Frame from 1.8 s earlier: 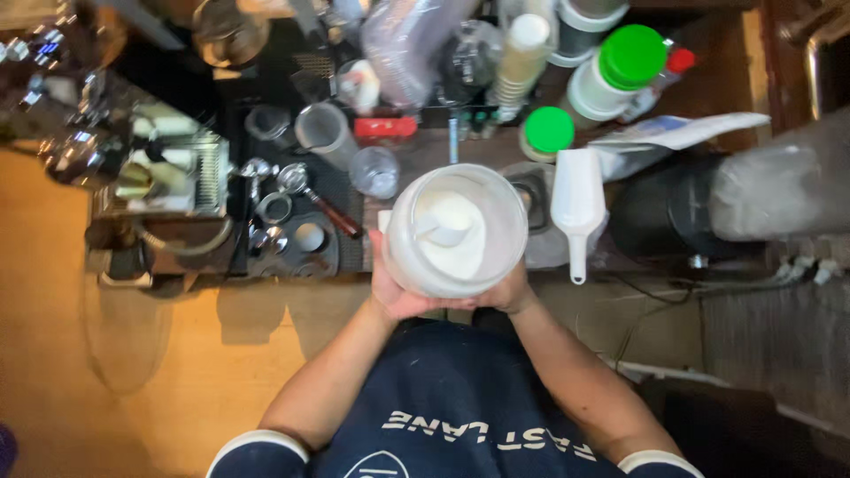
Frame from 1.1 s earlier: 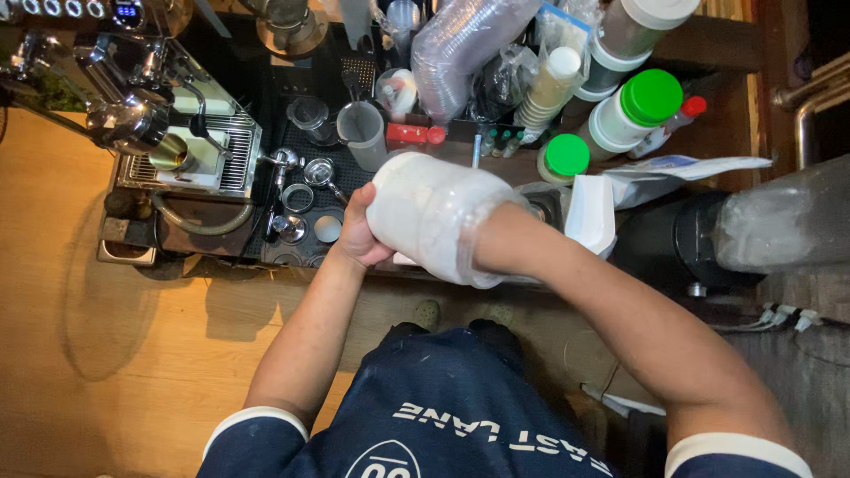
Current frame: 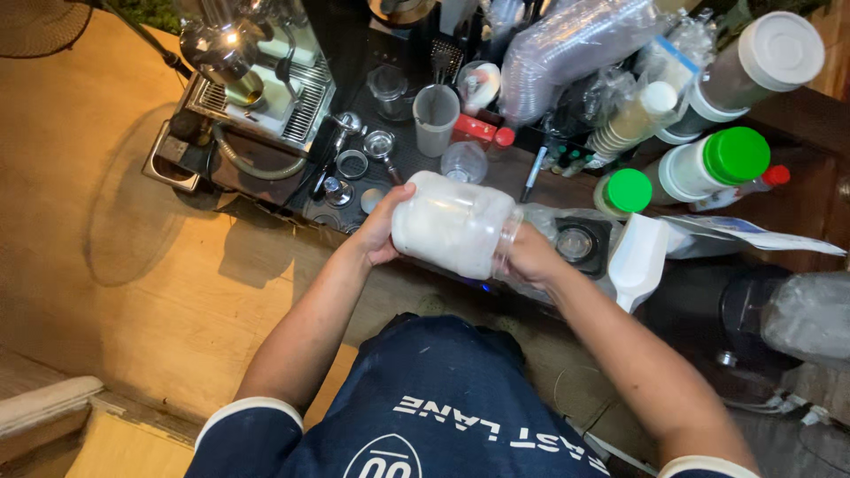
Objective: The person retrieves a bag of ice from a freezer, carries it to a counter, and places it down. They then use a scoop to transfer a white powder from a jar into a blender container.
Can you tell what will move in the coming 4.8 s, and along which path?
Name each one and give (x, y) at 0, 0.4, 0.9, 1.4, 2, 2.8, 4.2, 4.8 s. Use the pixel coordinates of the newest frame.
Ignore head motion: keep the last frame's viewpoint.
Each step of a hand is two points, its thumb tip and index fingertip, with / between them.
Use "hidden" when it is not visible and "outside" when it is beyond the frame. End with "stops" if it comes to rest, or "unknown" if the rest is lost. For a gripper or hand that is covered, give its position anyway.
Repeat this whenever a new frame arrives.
clear plastic jar of white powder: (454, 226) (474, 230) (611, 220) outside (801, 303) (723, 311) outside (792, 256)
small white round measuring scoop: hidden hidden (674, 252) outside outside outside outside outside
left hand: (411, 186)/(441, 196) (431, 183)/(461, 194) (566, 159)/(602, 178) (811, 199)/(843, 210) (780, 282)/(775, 256) (689, 260)/(717, 253) (809, 238)/(832, 210) (751, 246)/(759, 214)
right hand: (489, 238)/(478, 236) (521, 243)/(515, 255) (720, 285)/(700, 296) outside outside outside outside outside

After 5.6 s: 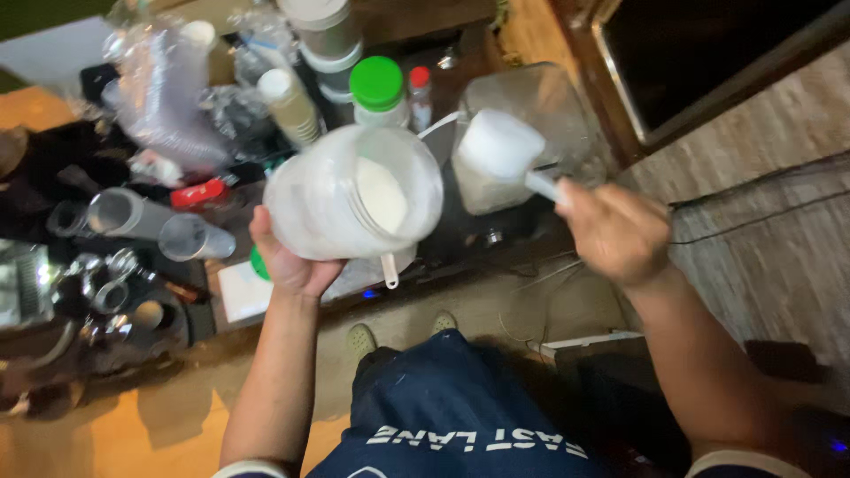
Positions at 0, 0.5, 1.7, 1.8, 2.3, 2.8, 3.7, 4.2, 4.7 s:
clear plastic jar of white powder: (352, 193) (397, 229) (358, 183) (357, 184) (371, 211) (226, 335) (184, 322) (225, 271) (253, 127)
small white round measuring scoop: (509, 150) hidden (553, 110) (556, 108) (434, 188) (233, 334) hidden hidden hidden
green screw-on jar lid: (259, 263) (259, 263) (259, 263) (259, 263) (259, 263) (259, 263) (144, 305) (196, 267) (299, 107)
left hand: (252, 212)/(319, 167) (307, 228)/(360, 197) (266, 214)/(329, 163) (264, 215)/(330, 164) (280, 230)/(344, 185) (153, 378)/(205, 317) (105, 336)/(168, 303) (142, 257)/(216, 243) (164, 146)/(252, 110)
right hand: (549, 202)/(555, 184) (450, 241)/(453, 240) (595, 160)/(596, 150) (596, 158)/(597, 149) (497, 205)/(488, 190) (370, 269)/(368, 249) (173, 352)/(141, 267) (214, 305)/(235, 195) (306, 195)/(286, 35)

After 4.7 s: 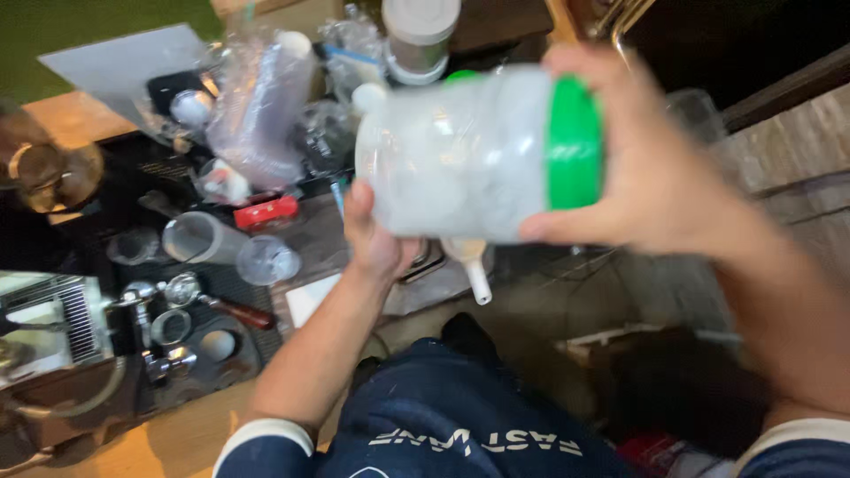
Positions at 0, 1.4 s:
clear plastic jar of white powder: (465, 157) (499, 227)
green screw-on jar lid: (574, 143) (510, 210)
left hand: (361, 177)/(415, 134) (337, 404)/(327, 390)
right hand: (547, 228)/(570, 73) (550, 311)/(490, 259)

